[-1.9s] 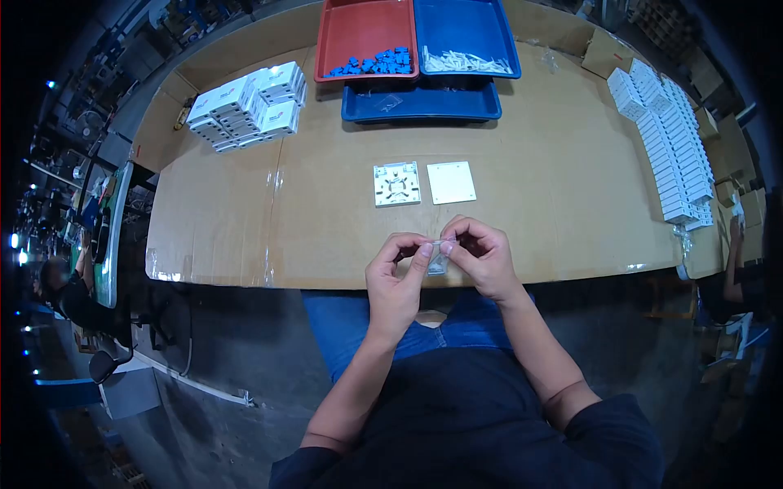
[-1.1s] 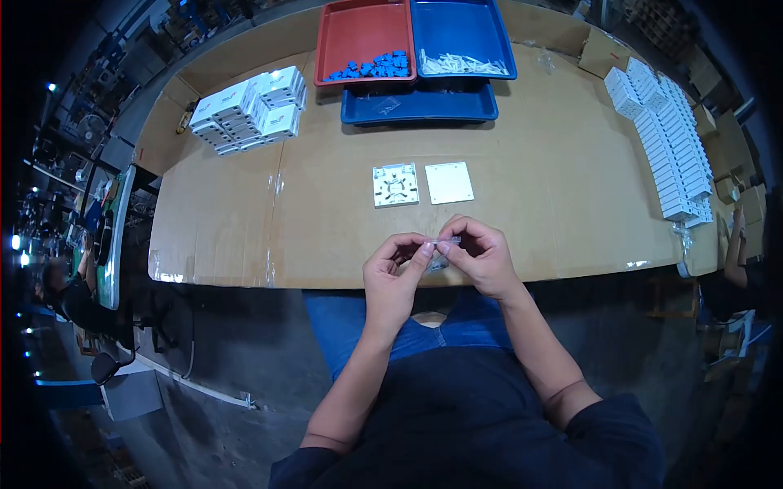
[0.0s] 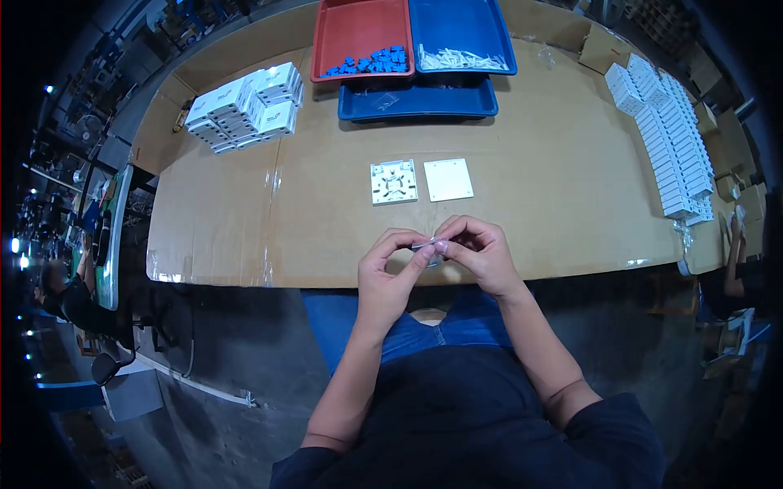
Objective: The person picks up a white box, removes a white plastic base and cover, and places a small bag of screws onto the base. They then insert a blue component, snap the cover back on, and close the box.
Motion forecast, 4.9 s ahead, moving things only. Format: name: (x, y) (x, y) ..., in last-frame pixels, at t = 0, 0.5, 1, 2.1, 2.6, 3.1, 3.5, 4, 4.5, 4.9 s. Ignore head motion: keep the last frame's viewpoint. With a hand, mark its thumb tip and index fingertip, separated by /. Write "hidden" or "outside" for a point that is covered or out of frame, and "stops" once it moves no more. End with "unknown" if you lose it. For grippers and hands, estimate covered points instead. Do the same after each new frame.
small clear bag of screws: (432, 252) (419, 263) (425, 252) (445, 237) (432, 240) (420, 246) (420, 242) (417, 246) (424, 253) (413, 247)
left hand: (428, 251)/(425, 244) (417, 252)/(418, 250) (404, 244)/(418, 244) (423, 248)/(420, 241) (415, 247)/(412, 245) (412, 253)/(408, 235) (409, 248)/(407, 233) (410, 251)/(409, 233) (410, 244)/(422, 252) (406, 246)/(411, 245)
right hand: (439, 247)/(440, 243) (432, 254)/(432, 252) (442, 245)/(437, 241) (441, 240)/(437, 234) (433, 246)/(426, 229) (429, 249)/(421, 229) (429, 248)/(423, 230) (429, 249)/(424, 227) (436, 249)/(425, 243) (431, 246)/(422, 241)

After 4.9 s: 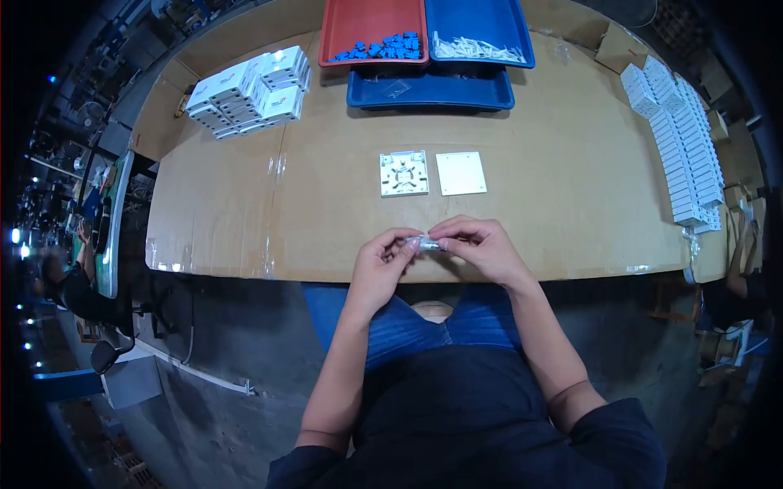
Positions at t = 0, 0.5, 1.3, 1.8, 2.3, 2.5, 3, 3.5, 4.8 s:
small clear bag of screws: (423, 243) (409, 174) (409, 175) (411, 185) (413, 189) stops
small blue component: hidden hidden hidden hidden hidden hidden hidden (416, 82) (397, 171)
left hand: (416, 242)/(421, 241) (396, 174)/(391, 167) (400, 204)/(395, 183) (400, 198)/(399, 175) (399, 200)/(394, 177) (398, 199)/(392, 175) (396, 197)/(380, 150) (396, 199)/(381, 154) (404, 214)/(379, 154)
right hand: (443, 244)/(433, 238) (421, 174)/(421, 168) (423, 182)/(422, 182) (424, 173)/(426, 175) (430, 171)/(430, 170) (412, 87)/(415, 90) (383, 47)/(375, 40) (414, 85)/(413, 80) (404, 181)/(399, 165)

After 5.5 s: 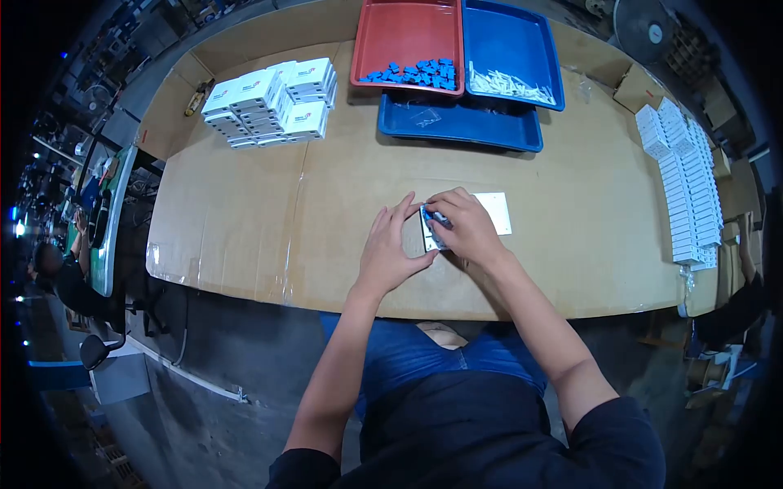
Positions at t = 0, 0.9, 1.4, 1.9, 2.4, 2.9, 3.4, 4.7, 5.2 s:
small clear bag of screws: (437, 222) (437, 222) (434, 239) (430, 257) (449, 267) hidden hidden hidden hidden
white plastic base: (436, 229) (449, 227) (437, 245) (444, 266) (466, 278) (464, 288) (462, 290) (466, 302) (478, 292)
white plastic cover: (493, 213) (497, 220) (505, 229) (507, 235) (487, 247) (476, 280) (469, 278) (478, 303) (484, 297)
small blue component: (429, 214) (436, 208) (452, 243) (469, 281) (494, 293) (491, 306) (488, 306) hidden hidden
left hand: (433, 252)/(411, 194) (467, 263)/(431, 207) (455, 258)/(406, 213) (407, 245)/(457, 236) (432, 255)/(481, 251) (433, 262)/(479, 255) (435, 258)/(477, 256) (442, 266)/(481, 257) (484, 293)/(482, 259)
right hand: (435, 223)/(431, 209) (505, 244)/(503, 216) (521, 219)/(518, 212) (500, 255)/(503, 216) (510, 254)/(473, 230) (475, 290)/(455, 264) (467, 282)/(448, 268) (470, 339)/(464, 280) (501, 284)/(496, 251)

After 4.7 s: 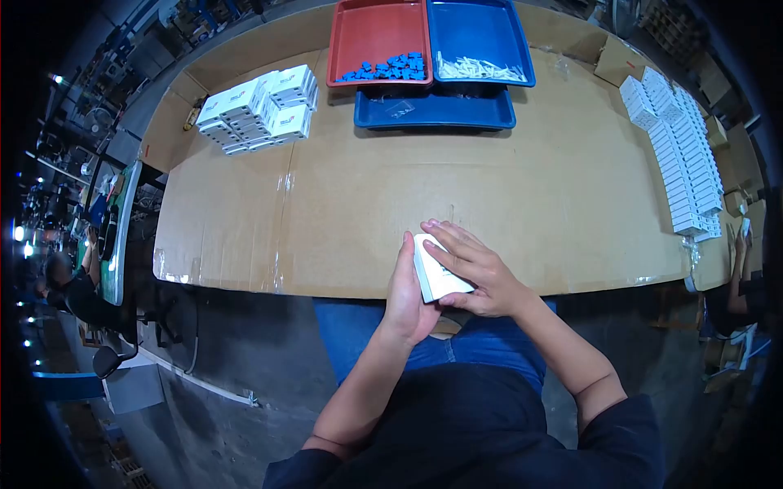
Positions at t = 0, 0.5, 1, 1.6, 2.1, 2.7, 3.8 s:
white plastic base: (436, 271) (448, 260) (435, 258) (461, 250) (457, 266) stops
white plastic cover: (443, 269) (449, 263) (436, 261) (461, 263) (459, 278) stops
small blue component: hidden hidden hidden (438, 253) (433, 273) (430, 274) (427, 257)
left hand: (405, 235)/(448, 226) (446, 257)/(446, 226) (417, 252)/(425, 229) (448, 272)/(443, 248) (454, 286)/(448, 255) (450, 285)/(446, 256) (442, 279)/(435, 260)
right hand: (439, 306)/(424, 245) (466, 249)/(459, 218) (452, 256)/(451, 235) (461, 268)/(465, 233) (469, 284)/(468, 254) stops

